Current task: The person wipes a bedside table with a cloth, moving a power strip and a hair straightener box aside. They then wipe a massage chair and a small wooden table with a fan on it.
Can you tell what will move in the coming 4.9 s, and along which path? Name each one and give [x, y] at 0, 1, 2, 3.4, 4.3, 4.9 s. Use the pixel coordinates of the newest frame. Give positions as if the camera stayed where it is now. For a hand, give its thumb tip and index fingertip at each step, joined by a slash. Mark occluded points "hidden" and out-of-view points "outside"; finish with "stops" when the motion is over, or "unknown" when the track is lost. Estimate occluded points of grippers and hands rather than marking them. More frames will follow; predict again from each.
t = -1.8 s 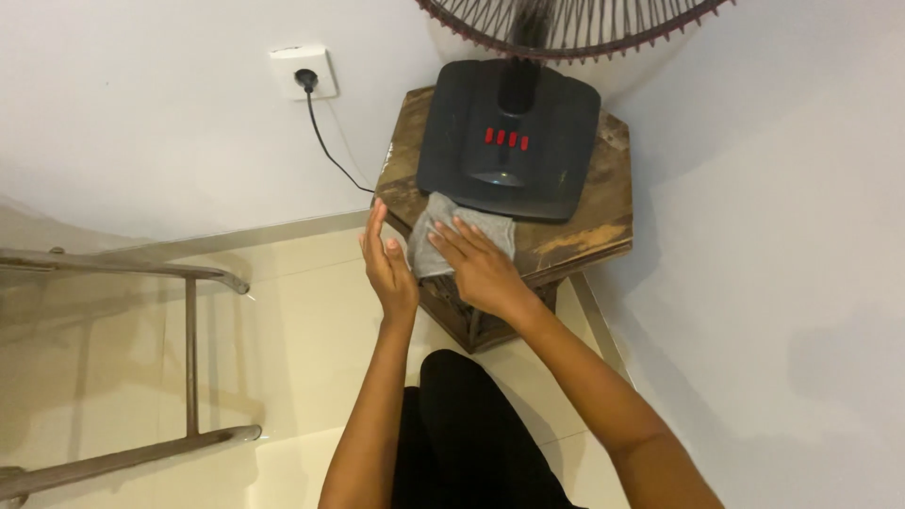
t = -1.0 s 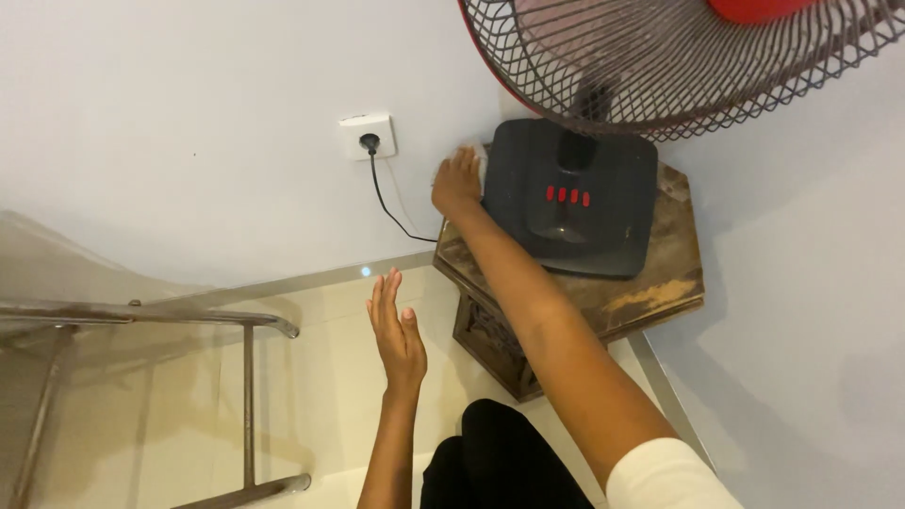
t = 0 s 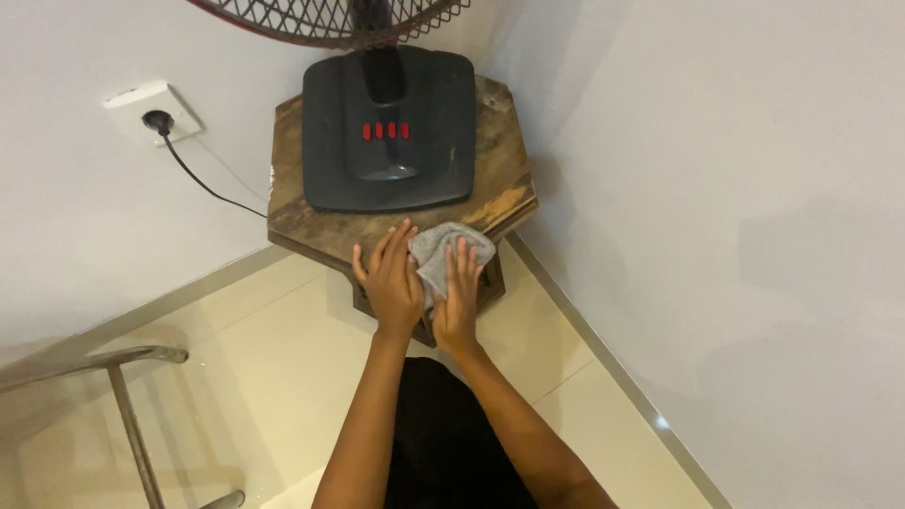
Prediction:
grey cleaning cloth: [448, 254] [507, 151] [374, 253] [501, 132] [463, 109] [452, 183]
left hand: [408, 253]/[418, 229] [414, 253]/[418, 227] [300, 294]/[290, 266] [440, 237]/[387, 203] [433, 240]/[381, 213] [426, 236]/[363, 211]
right hand: [442, 276]/[453, 239] [505, 153]/[507, 128] [361, 285]/[338, 267] [507, 125]/[513, 110] [444, 111]/[446, 87] [439, 196]/[430, 169]

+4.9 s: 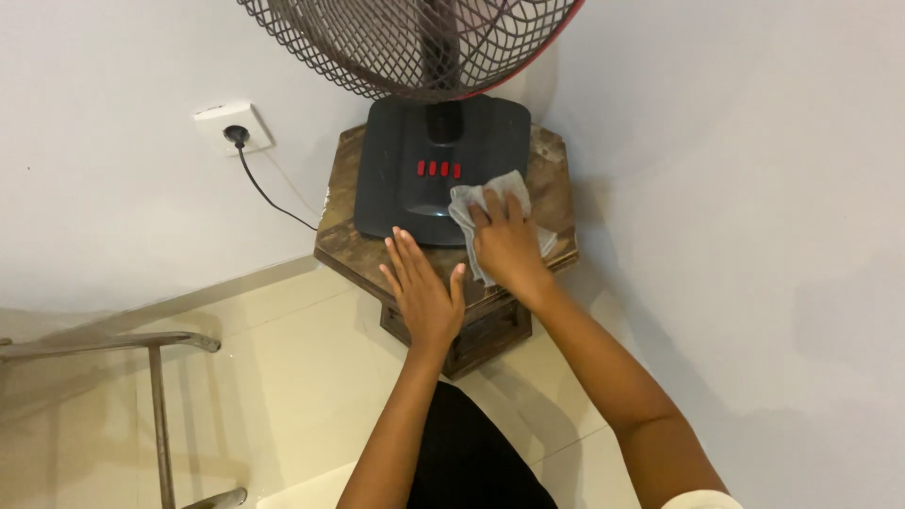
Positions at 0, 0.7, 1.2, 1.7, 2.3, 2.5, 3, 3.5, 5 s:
grey cleaning cloth: [493, 216] [388, 131] [373, 222] [562, 241] [507, 307] [499, 316] [487, 285] [359, 233] [465, 299]
left hand: [462, 265]/[407, 233] [441, 298]/[378, 245] [369, 291]/[314, 256] [478, 282]/[456, 251] [489, 303]/[498, 286] [476, 301]/[488, 279] [401, 316]/[404, 290] [345, 326]/[339, 298] [384, 297]/[389, 242]
right hand: [480, 228]/[475, 201] [364, 138]/[372, 111] [368, 270]/[343, 251] [554, 264]/[550, 238] [488, 316]/[509, 305] [490, 314]/[515, 303] [467, 312]/[451, 291] [345, 284]/[324, 264] [490, 302]/[458, 276]

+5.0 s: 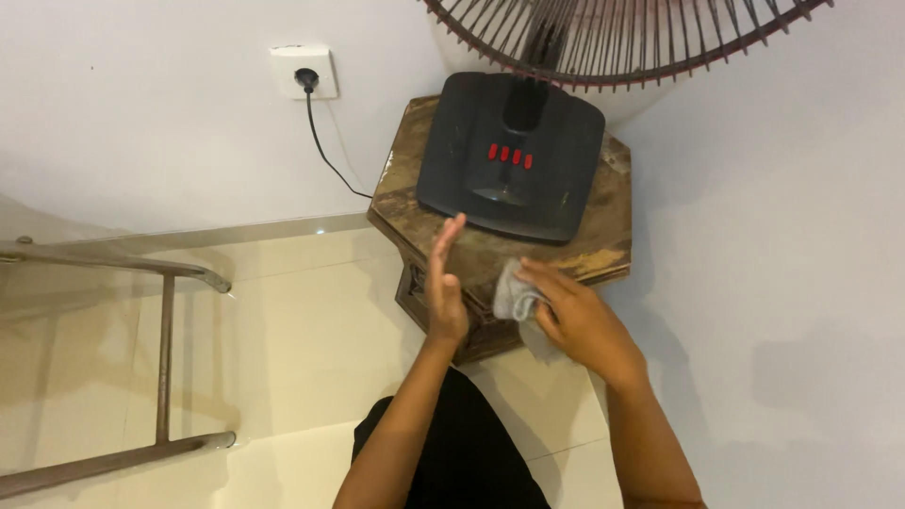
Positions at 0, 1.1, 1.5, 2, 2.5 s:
grey cleaning cloth: [519, 293] [442, 242] [608, 243] [590, 184] [592, 153]
left hand: [450, 275]/[457, 220] [424, 299]/[393, 246] [490, 237]/[467, 195] [518, 231]/[490, 192] [510, 224]/[483, 191]
right hand: [544, 301]/[517, 269] [434, 288]/[417, 279] [615, 259]/[586, 244] [593, 204]/[577, 181] [582, 168]/[572, 148]

